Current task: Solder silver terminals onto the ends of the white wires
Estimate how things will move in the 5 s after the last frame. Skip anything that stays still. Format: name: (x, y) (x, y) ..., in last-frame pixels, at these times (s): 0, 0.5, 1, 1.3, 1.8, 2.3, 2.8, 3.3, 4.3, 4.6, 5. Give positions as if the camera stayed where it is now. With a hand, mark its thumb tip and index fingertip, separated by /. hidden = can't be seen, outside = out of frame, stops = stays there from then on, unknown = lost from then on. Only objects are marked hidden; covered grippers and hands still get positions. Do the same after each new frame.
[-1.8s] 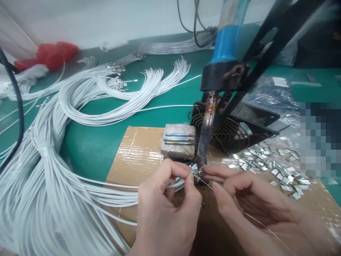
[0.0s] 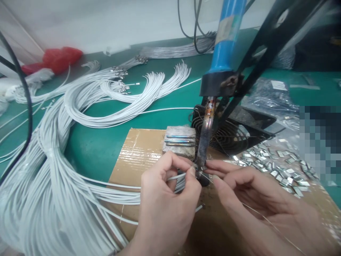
thin solder wire: (249, 208) (248, 208) (249, 208) (249, 209) (248, 210) (248, 210) (248, 212) (247, 210) (248, 213) (247, 213) (244, 213)
left hand: (195, 172)/(193, 176) (196, 173)/(194, 177) (195, 171)/(194, 177) (196, 173)/(195, 179) (196, 173)/(196, 180) (194, 173)/(196, 180) (196, 172)/(195, 180) (194, 173)/(195, 180) (195, 174)/(193, 182) (195, 174)/(195, 184) (195, 177)/(196, 187)
right hand: (213, 178)/(220, 196) (213, 177)/(219, 196) (212, 176)/(217, 193) (212, 176)/(218, 192) (212, 176)/(218, 196) (212, 179)/(218, 197) (212, 178)/(216, 196) (213, 176)/(217, 192) (212, 178)/(216, 196) (209, 180)/(214, 197) (208, 180)/(211, 194)

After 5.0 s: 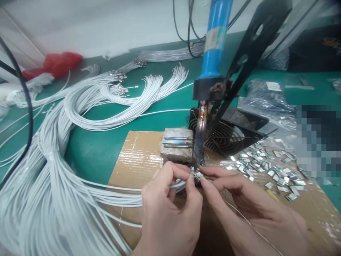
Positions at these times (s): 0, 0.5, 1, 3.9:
left hand: (192, 178)/(193, 188) (190, 177)/(192, 186) (188, 178)/(192, 185) (188, 173)/(190, 178)

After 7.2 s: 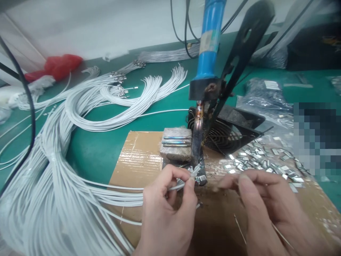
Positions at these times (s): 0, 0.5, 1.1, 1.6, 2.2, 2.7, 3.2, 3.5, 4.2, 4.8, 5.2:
thin solder wire: (269, 220) (291, 254) outside outside outside outside outside outside outside (236, 254) (286, 223)
white wire with silver terminal: (177, 186) (182, 212) outside outside hidden hidden hidden hidden hidden hidden hidden
white wire: hidden (187, 215) (187, 215) (196, 254) (181, 235) (182, 237) (185, 255) (182, 248) (177, 236) (180, 234) (174, 216)
silver terminal: hidden hidden hidden hidden hidden hidden hidden hidden hidden (232, 175) (228, 168)
left hand: (190, 178)/(192, 188) (192, 206)/(196, 217) (176, 213)/(184, 210) (186, 251)/(196, 254) (198, 223)/(191, 243) (205, 230)/(193, 248) outside (213, 247)/outside (209, 226)/(194, 237) (209, 235)/(199, 239) (197, 211)/(192, 217)
right hand: (242, 181)/(233, 187) (265, 208)/(229, 210) (242, 216)/(225, 218) (267, 224)/(234, 226) (207, 235)/(201, 228) (202, 231)/(198, 232) outside (204, 253)/outside (205, 234)/(204, 244) (210, 221)/(210, 251) (230, 169)/(234, 175)

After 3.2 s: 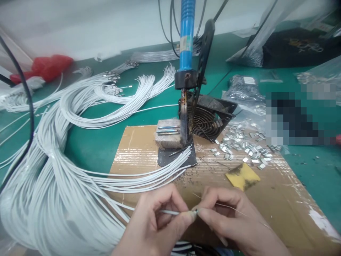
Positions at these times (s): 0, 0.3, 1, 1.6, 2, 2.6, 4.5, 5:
thin solder wire: (230, 208) (232, 212) (223, 210) (214, 204) (256, 186) (241, 193) hidden hidden
white wire: (177, 213) (175, 208) (170, 198) (173, 200) (168, 186) (170, 185) (168, 169) (167, 158)
silver terminal: hidden hidden hidden (212, 150) (213, 150) (199, 173) (185, 158) (182, 147)
left hand: (199, 211)/(184, 222) (198, 202)/(181, 215) (194, 186)/(184, 198) (195, 196)/(188, 200) (186, 179)/(182, 185) (187, 179)/(185, 184) (180, 164)/(179, 170) (182, 152)/(179, 157)
right hand: (191, 212)/(201, 226) (192, 209)/(195, 222) (192, 197)/(189, 196) (196, 186)/(196, 206) (215, 151)/(219, 156) (198, 173)/(201, 177) unknown

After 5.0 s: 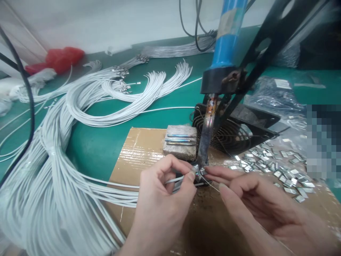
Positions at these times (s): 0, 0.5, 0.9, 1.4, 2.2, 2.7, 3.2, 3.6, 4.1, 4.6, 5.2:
thin solder wire: hidden hidden (215, 184) (215, 184) (250, 212) (252, 214) (252, 215) (253, 215) (253, 216) (254, 218) (255, 219)
left hand: (198, 173)/(194, 180) (199, 165)/(193, 171) (200, 167)/(193, 174) (200, 167)/(194, 173) (199, 169)/(192, 176) (200, 170)/(194, 177) (200, 170)/(194, 176) (198, 171)/(195, 177) (195, 171)/(195, 177) (195, 175)/(195, 180) (197, 174)/(197, 181)

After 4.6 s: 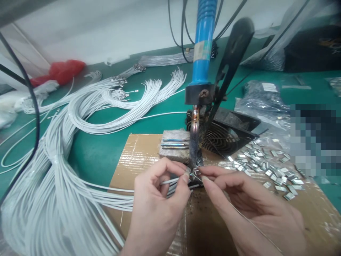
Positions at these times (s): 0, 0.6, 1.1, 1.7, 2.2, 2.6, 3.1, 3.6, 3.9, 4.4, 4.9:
thin solder wire: (239, 213) (240, 215) (239, 215) (242, 213) (269, 217) (290, 220) (314, 223) (306, 226) (283, 234) (233, 251) (237, 252)
white wire: (173, 181) (174, 180) (174, 180) (174, 183) outside (191, 241) stops
silver terminal: (196, 172) (197, 172) (196, 172) (196, 172) outside (212, 241) (212, 241) (212, 241) (212, 241) hidden hidden
white wire: hidden hidden hidden hidden (179, 200) (178, 207) (182, 232) (177, 217) (173, 216) (171, 224) (172, 223)
silver terminal: hidden hidden hidden hidden hidden hidden hidden (243, 183) (226, 196) (191, 222) (194, 222)
left hand: (188, 177)/(188, 181) (190, 175)/(190, 182) (188, 175)/(189, 181) (190, 179)/(188, 185) outside (164, 212)/(173, 211) (188, 227)/(190, 238) (191, 208)/(198, 211) (189, 205)/(190, 210) (188, 210)/(180, 227) (192, 213)/(179, 227)
right hand: (203, 178)/(210, 193) (204, 180)/(209, 193) (204, 181)/(208, 194) (213, 181)/(218, 193) unknown

